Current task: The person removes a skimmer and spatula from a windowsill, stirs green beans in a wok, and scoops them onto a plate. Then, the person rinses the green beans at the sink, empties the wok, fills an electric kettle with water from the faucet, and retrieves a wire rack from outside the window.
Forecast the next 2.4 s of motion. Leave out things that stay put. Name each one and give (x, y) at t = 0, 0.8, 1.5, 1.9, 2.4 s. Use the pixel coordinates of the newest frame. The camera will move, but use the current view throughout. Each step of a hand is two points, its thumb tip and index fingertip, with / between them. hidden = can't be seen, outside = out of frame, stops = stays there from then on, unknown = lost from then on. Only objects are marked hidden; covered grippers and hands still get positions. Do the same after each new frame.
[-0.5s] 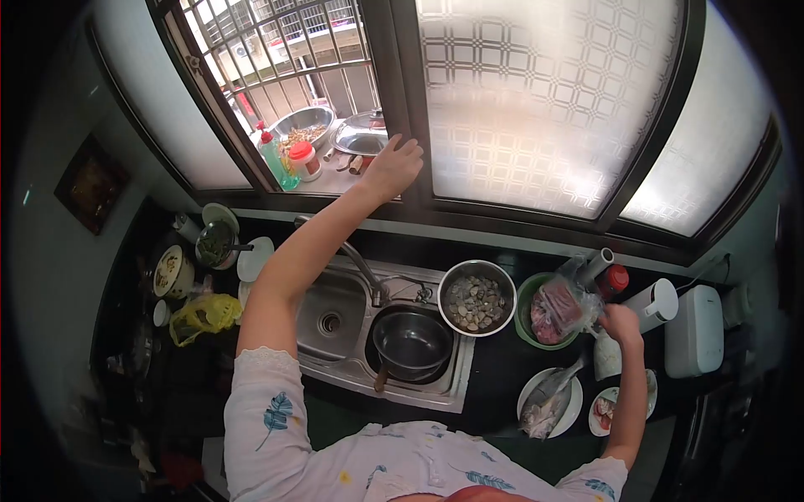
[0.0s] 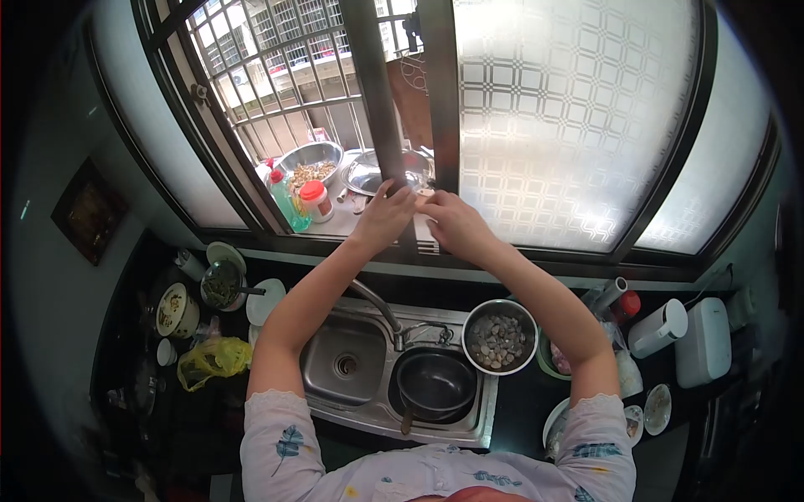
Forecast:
round metal wire rack: (416, 72) (416, 72) (417, 76) (411, 59) (380, 106)
left hand: (405, 214)/(414, 204) (423, 111)/(421, 114) (425, 85)/(429, 88) (400, 76)/(405, 75) (400, 154)/(399, 147)
right hand: (432, 221)/(423, 211) (471, 206)/(461, 192) (465, 193)/(452, 179) (480, 184)/(452, 174) (471, 182)/(454, 159)

